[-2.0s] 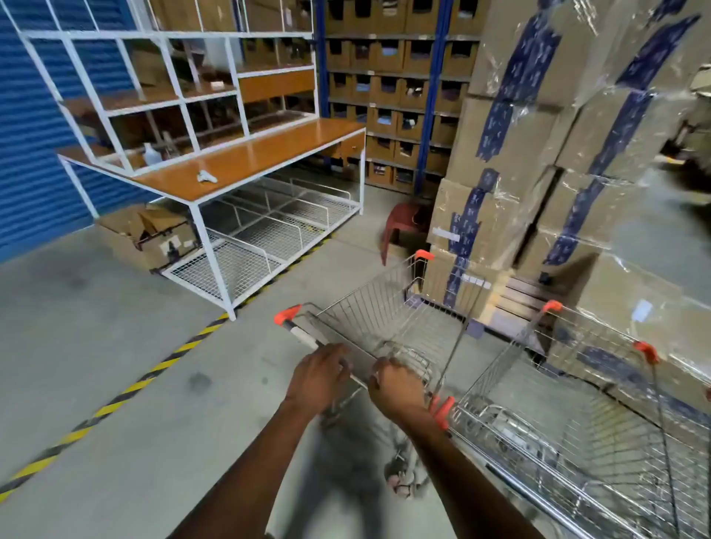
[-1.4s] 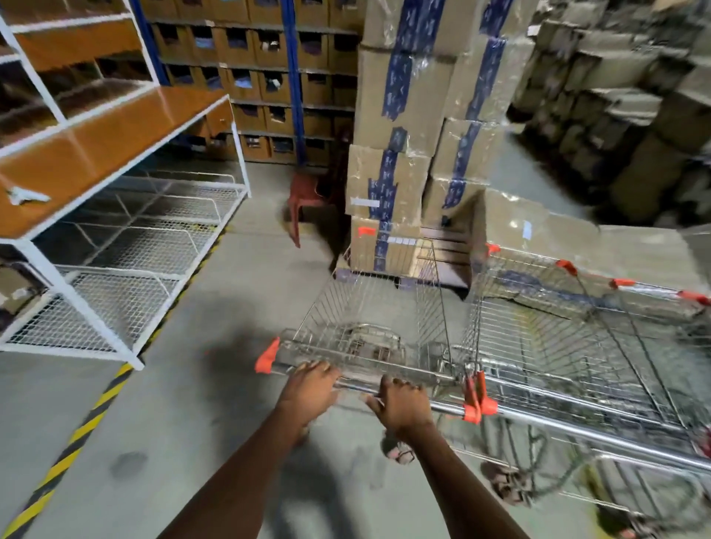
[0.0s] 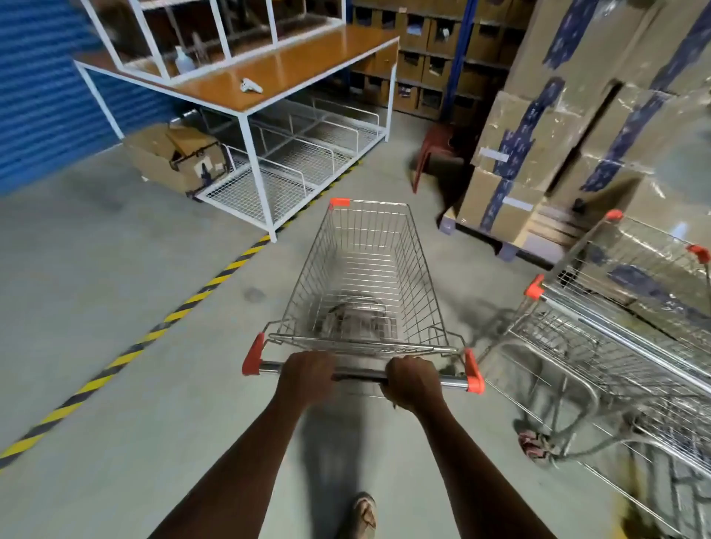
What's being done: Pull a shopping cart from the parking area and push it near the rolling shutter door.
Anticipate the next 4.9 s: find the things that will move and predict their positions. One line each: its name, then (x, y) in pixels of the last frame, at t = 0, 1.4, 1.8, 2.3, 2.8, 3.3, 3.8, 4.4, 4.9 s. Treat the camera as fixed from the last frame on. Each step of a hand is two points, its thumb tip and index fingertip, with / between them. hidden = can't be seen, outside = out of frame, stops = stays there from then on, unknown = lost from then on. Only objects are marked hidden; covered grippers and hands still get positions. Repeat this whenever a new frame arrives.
wire shopping cart with orange corners: (361, 291) outside hidden hidden hidden hidden hidden hidden hidden
left hand: (321, 389)/(314, 382) outside unknown
right hand: (389, 398)/(404, 391) outside outside unknown

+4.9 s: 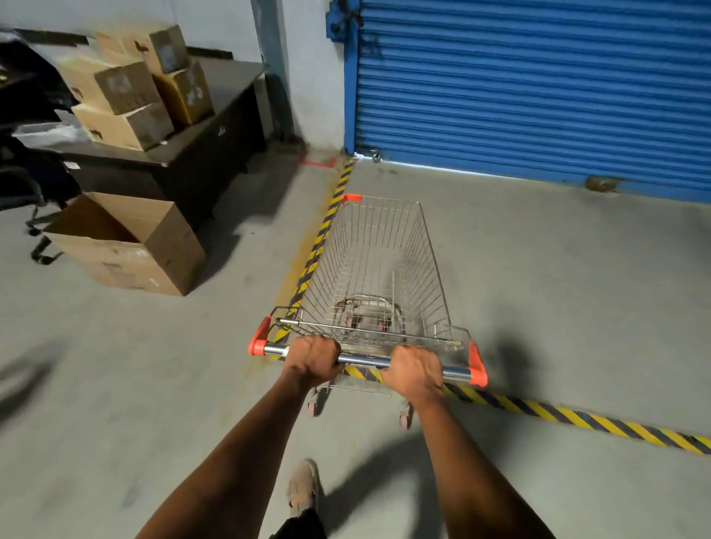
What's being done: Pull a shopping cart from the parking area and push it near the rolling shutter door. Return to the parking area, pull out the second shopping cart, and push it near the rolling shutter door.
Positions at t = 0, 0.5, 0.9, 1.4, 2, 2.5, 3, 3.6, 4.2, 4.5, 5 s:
wire shopping cart with orange corners: (372, 283) (377, 210) (384, 190) (383, 191) (382, 189) (382, 191) hidden hidden hidden hidden hidden
left hand: (342, 360)/(326, 354) (348, 276)/(335, 273) (361, 250)/(347, 248) (357, 249)/(344, 247) (359, 251)/(346, 247) (444, 216)/(433, 218) outside outside unknown
right hand: (380, 368)/(399, 369) (381, 282)/(393, 285) (394, 255)/(401, 259) (391, 256)/(397, 258) (380, 256)/(392, 257) (449, 232)/(454, 235) outside unknown

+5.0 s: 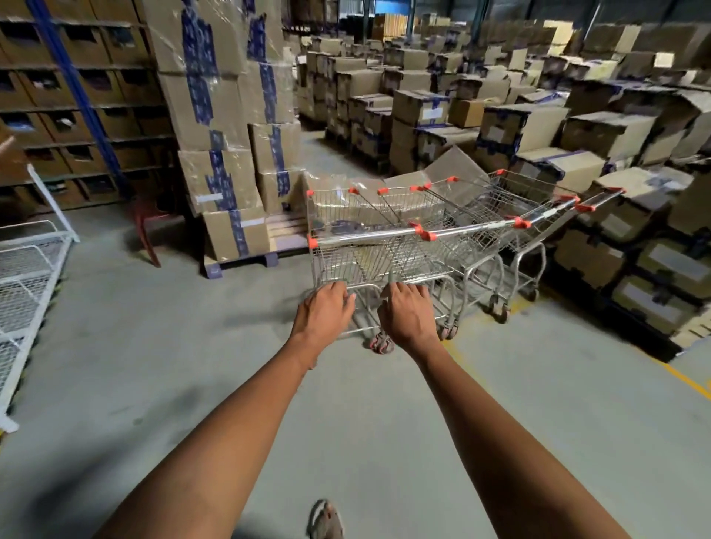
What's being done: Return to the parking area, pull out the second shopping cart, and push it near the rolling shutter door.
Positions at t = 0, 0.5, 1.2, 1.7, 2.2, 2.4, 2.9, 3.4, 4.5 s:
wire shopping cart with orange corners: (353, 242) (353, 242) (342, 249) (336, 256) (326, 266) (320, 275) (302, 307) (287, 350) outside
left hand: (350, 295)/(343, 300) (356, 218)/(350, 222) (366, 223)/(352, 239) (358, 244)/(344, 250) (358, 266)/(350, 269) (362, 277)/(351, 281) (382, 306)/(370, 321) (427, 352)/(420, 363) (678, 496)/(686, 525)
right hand: (387, 305)/(392, 298) (379, 227)/(382, 227) (380, 222)/(390, 239) (377, 226)/(392, 242) (384, 241)/(400, 254) (386, 249)/(404, 261) (395, 281)/(411, 286) (429, 305)/(432, 307) (608, 432)/(590, 411)

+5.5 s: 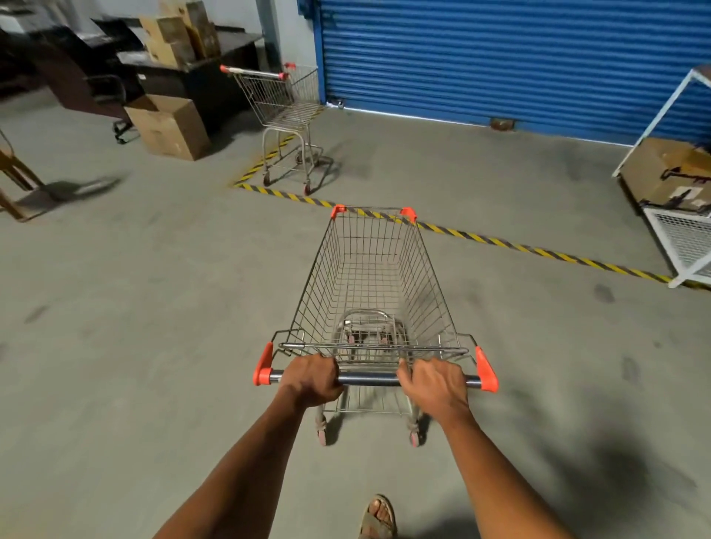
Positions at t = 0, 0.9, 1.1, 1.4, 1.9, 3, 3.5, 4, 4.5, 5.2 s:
wire shopping cart with orange corners: (372, 298) (332, 164) (323, 147) (319, 125) (326, 92) (334, 59) (342, 50) (342, 50) (340, 48) (337, 47)
left hand: (343, 380)/(327, 382) (321, 225)/(312, 228) (313, 205)/(307, 207) (306, 177)/(299, 181) (312, 135)/(307, 138) (319, 90)/(316, 94) (327, 79)/(322, 83) stops
right hand: (403, 361)/(425, 389) (359, 209)/(372, 225) (350, 190)/(361, 204) (340, 167)/(349, 178) (340, 127)/(348, 136) (340, 87)/(346, 97) (346, 75)/(351, 86) (345, 75)/(350, 86) stops

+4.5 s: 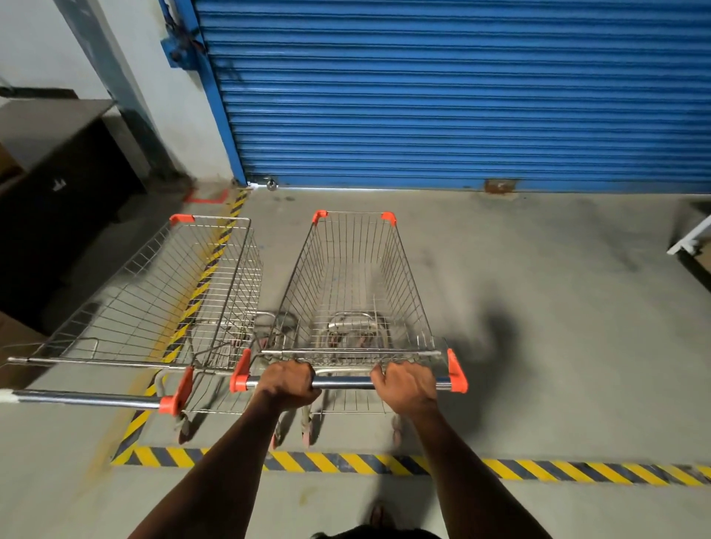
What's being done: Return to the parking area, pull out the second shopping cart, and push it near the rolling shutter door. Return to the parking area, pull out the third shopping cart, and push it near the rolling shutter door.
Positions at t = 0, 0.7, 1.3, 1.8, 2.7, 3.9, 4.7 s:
wire shopping cart with orange corners: (351, 298) (354, 301) (355, 301) (355, 326) stops
left hand: (319, 383)/(307, 382) (327, 399)/(310, 385) (381, 363)/(369, 360) outside unknown
right hand: (377, 364)/(395, 390) (375, 367)/(392, 389) (425, 373)/(430, 379) outside unknown

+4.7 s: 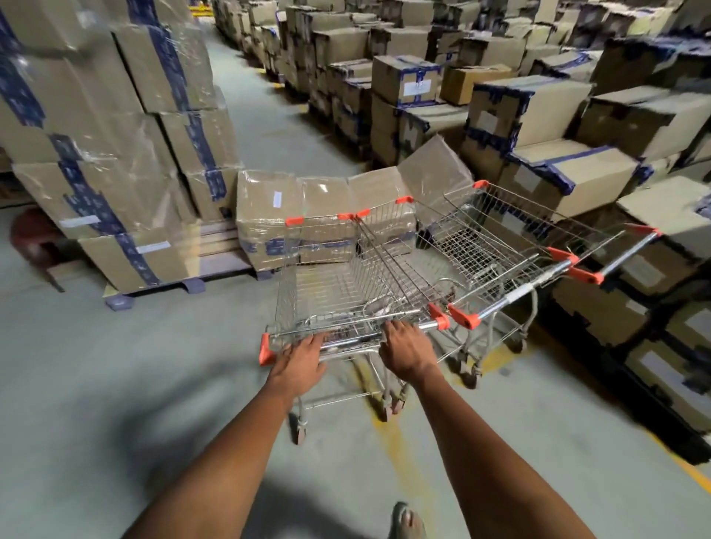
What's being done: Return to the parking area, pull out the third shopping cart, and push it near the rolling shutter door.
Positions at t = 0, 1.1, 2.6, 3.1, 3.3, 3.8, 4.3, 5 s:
wire shopping cart with orange corners: (339, 291) (327, 324) outside outside outside outside hidden hidden
left hand: (323, 360)/(323, 335) (333, 414)/(320, 411) outside outside outside unknown
right hand: (383, 340)/(385, 323) (399, 388)/(408, 381) outside outside outside outside unknown

